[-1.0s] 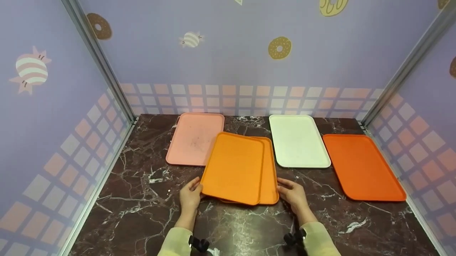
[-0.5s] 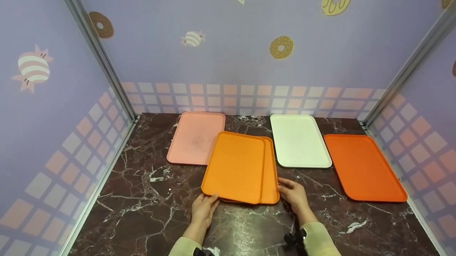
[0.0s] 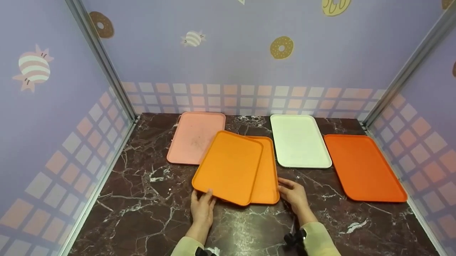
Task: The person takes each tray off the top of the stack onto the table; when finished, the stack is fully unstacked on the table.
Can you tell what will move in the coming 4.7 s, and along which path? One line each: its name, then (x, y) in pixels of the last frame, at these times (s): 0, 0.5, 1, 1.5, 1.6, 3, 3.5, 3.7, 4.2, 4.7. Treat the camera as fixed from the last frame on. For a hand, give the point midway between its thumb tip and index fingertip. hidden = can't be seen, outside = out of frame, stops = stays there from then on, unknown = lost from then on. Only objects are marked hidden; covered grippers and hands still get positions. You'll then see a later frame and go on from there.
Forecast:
orange plastic tray: (228, 167) (225, 168) (219, 168) (204, 165) (199, 164) (131, 167) (131, 170) stops
left hand: (200, 185) (200, 187) (194, 188) (178, 187) (174, 187) (105, 191) (103, 195) (103, 199) (111, 199) (111, 201)

